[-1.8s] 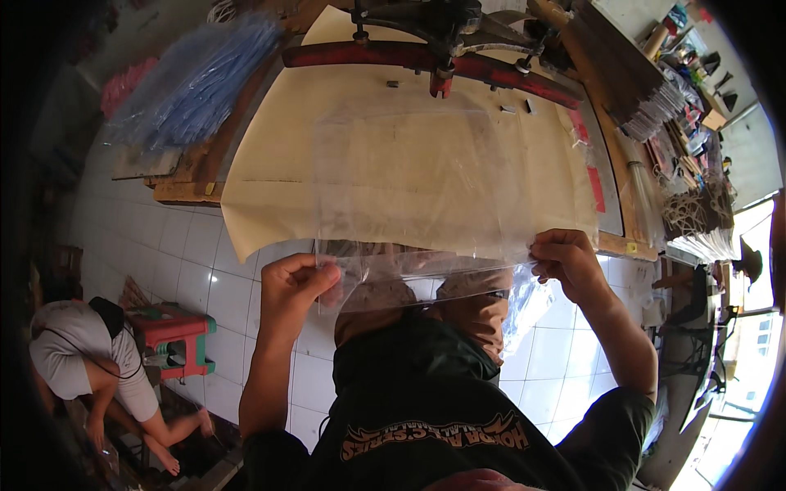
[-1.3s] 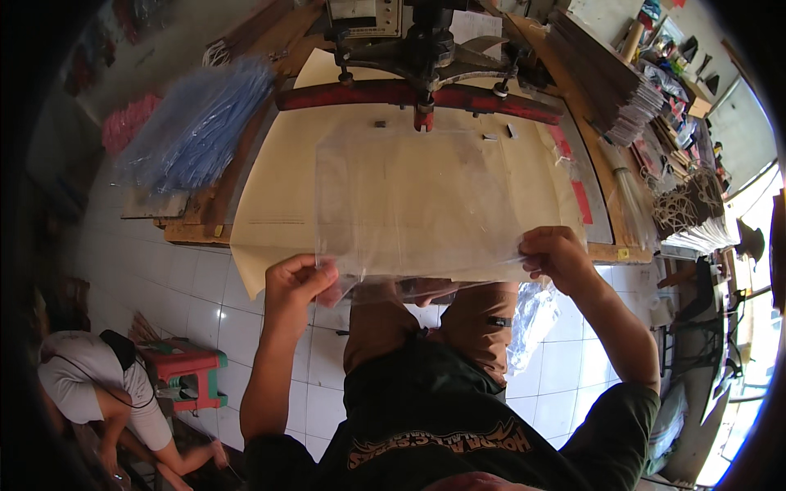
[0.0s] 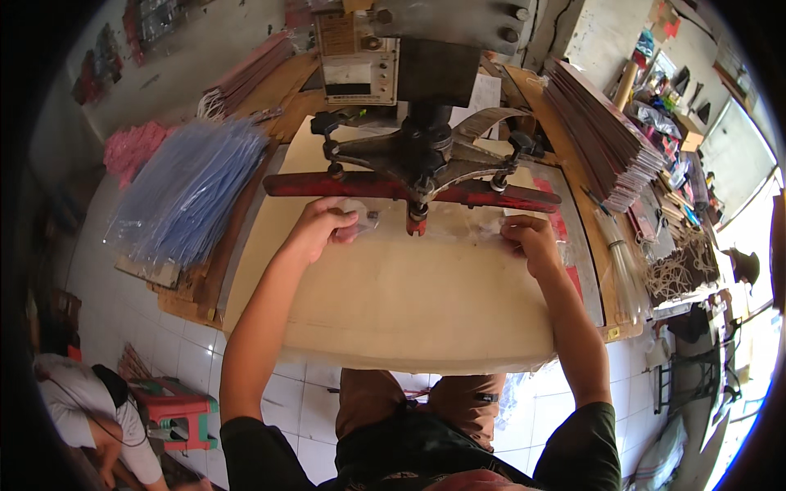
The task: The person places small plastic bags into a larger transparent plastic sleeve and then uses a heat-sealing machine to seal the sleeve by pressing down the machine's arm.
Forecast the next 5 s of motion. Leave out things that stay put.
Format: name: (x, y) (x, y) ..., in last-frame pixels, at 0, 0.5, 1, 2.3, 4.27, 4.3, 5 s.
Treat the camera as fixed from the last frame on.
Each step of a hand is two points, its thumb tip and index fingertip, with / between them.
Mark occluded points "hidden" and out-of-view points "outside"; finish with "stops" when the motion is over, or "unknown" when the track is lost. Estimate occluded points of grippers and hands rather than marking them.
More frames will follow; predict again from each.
transparent plastic sleeve: (445, 221) (443, 218) (448, 210) (450, 208) (442, 205) (442, 205) (431, 211)
left hand: (354, 215)/(351, 202) (361, 208)/(355, 200) (367, 192)/(364, 193) (363, 192)/(354, 191) (490, 253)/(487, 219) (489, 253)/(486, 219) (483, 263)/(480, 224)
right hand: (507, 228)/(503, 223) (506, 222)/(504, 216) (508, 210)/(510, 204) (512, 198)/(523, 191) (502, 216)/(506, 219) (501, 220)/(504, 223) (491, 255)/(498, 221)

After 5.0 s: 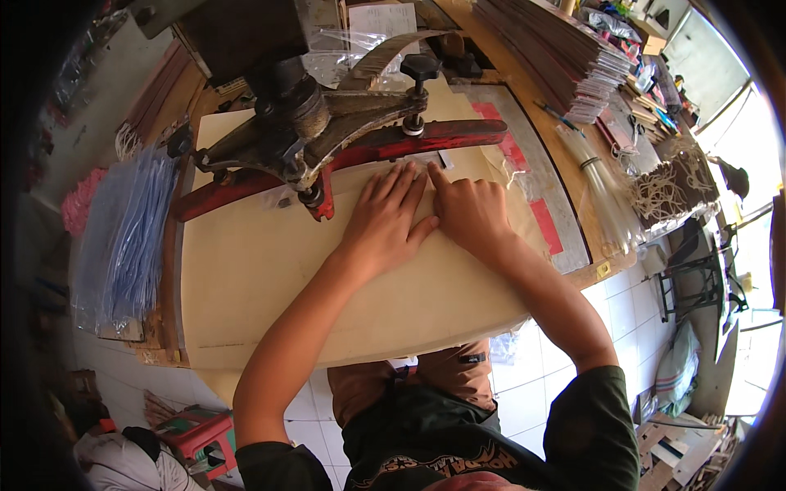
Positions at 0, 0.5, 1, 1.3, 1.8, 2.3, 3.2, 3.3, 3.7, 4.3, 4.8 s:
transparent plastic sleeve: (356, 174) (354, 173) (364, 172) (362, 173) (385, 172) (378, 173) (392, 172) (388, 171) (384, 174) stops
left hand: (431, 218)/(417, 173) (434, 219)/(421, 173) (298, 261)/(296, 261) (270, 222)/(271, 200) (267, 212)/(272, 198) (261, 213)/(273, 194) (266, 223)/(283, 192) (262, 224)/(280, 192) (262, 225)/(280, 196) (281, 232)/(277, 202) (281, 233)/(274, 205)
right hand: (441, 205)/(440, 164) (446, 192)/(439, 164) (452, 188)/(442, 166) stops

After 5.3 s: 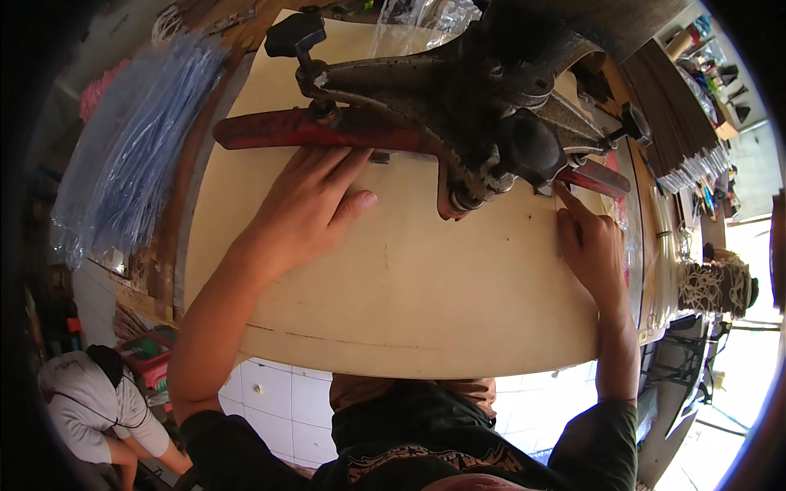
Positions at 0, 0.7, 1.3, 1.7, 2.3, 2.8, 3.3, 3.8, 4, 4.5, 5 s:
transparent plastic sleeve: (418, 37) (413, 41) (409, 39) (403, 40) (409, 28) (413, 29) (412, 37) (410, 34) (408, 34) (404, 40) (401, 41)

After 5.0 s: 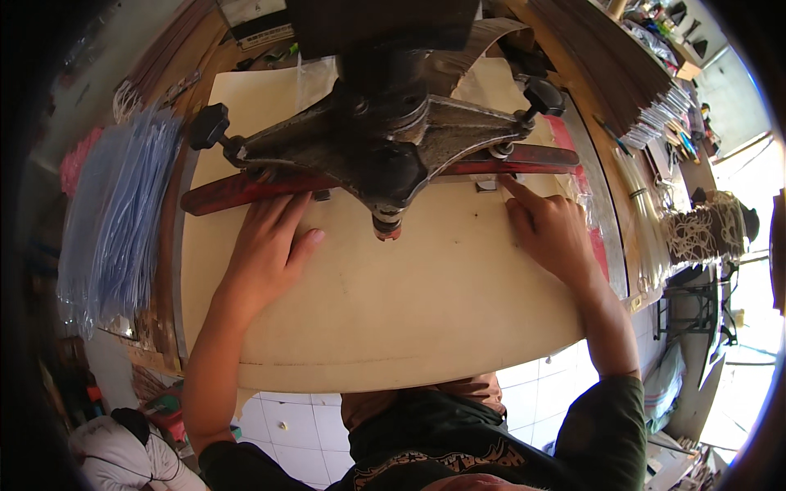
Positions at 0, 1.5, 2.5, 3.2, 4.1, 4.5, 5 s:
transparent plastic sleeve: (318, 81) (441, 179) (444, 181) (438, 181) (443, 179) (430, 182) (415, 166)
left hand: (314, 233)/(307, 190) (312, 232)/(301, 191) (310, 234)/(301, 191) (309, 235)/(300, 194) (312, 232)/(303, 190) (315, 229)/(306, 186) (312, 207)/(309, 164)
right hand: (518, 205)/(506, 180) (517, 205)/(508, 179) (513, 207)/(510, 179) (513, 211)/(509, 178) (518, 205)/(509, 179) (519, 204)/(511, 183) (515, 181)/(509, 164)

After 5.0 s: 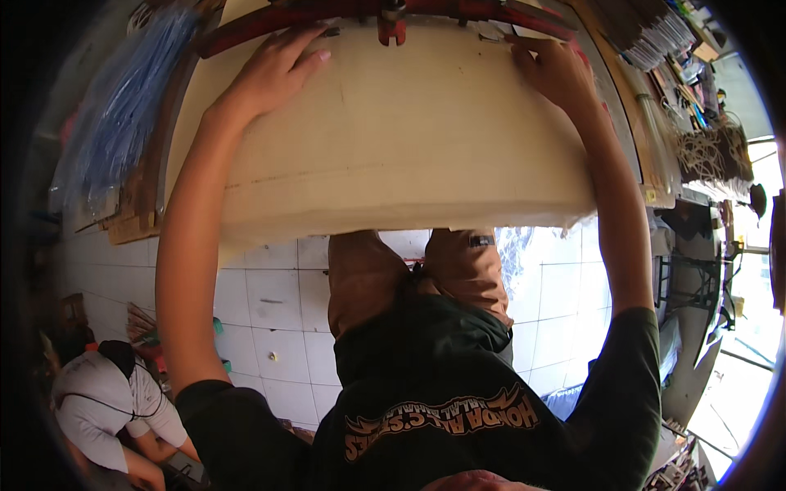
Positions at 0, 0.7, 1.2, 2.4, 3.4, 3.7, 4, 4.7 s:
transparent plastic sleeve: (424, 25) (430, 28) (431, 17) (427, 21) (445, 18) (454, 14) (458, 11) (371, 32)

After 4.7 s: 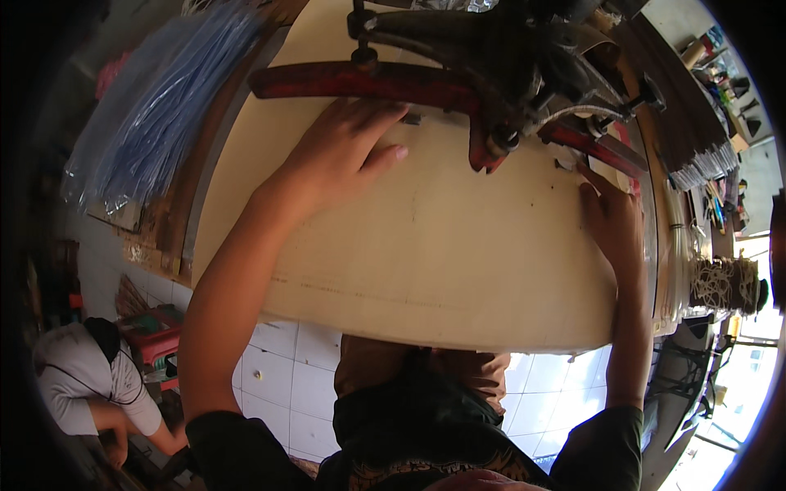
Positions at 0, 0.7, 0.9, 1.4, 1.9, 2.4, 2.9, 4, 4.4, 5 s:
transparent plastic sleeve: (448, 120) (526, 145) (524, 147) (446, 19) (448, 16) (446, 18) (447, 16) stops
left hand: (399, 150)/(398, 107) (388, 154)/(392, 111) (387, 154)/(389, 115) (393, 158)/(391, 116) (390, 165)/(396, 125) (407, 190)/(424, 164) (404, 197)/(429, 161) (419, 180)/(408, 114) (420, 178)/(402, 110) (417, 178)/(406, 106)

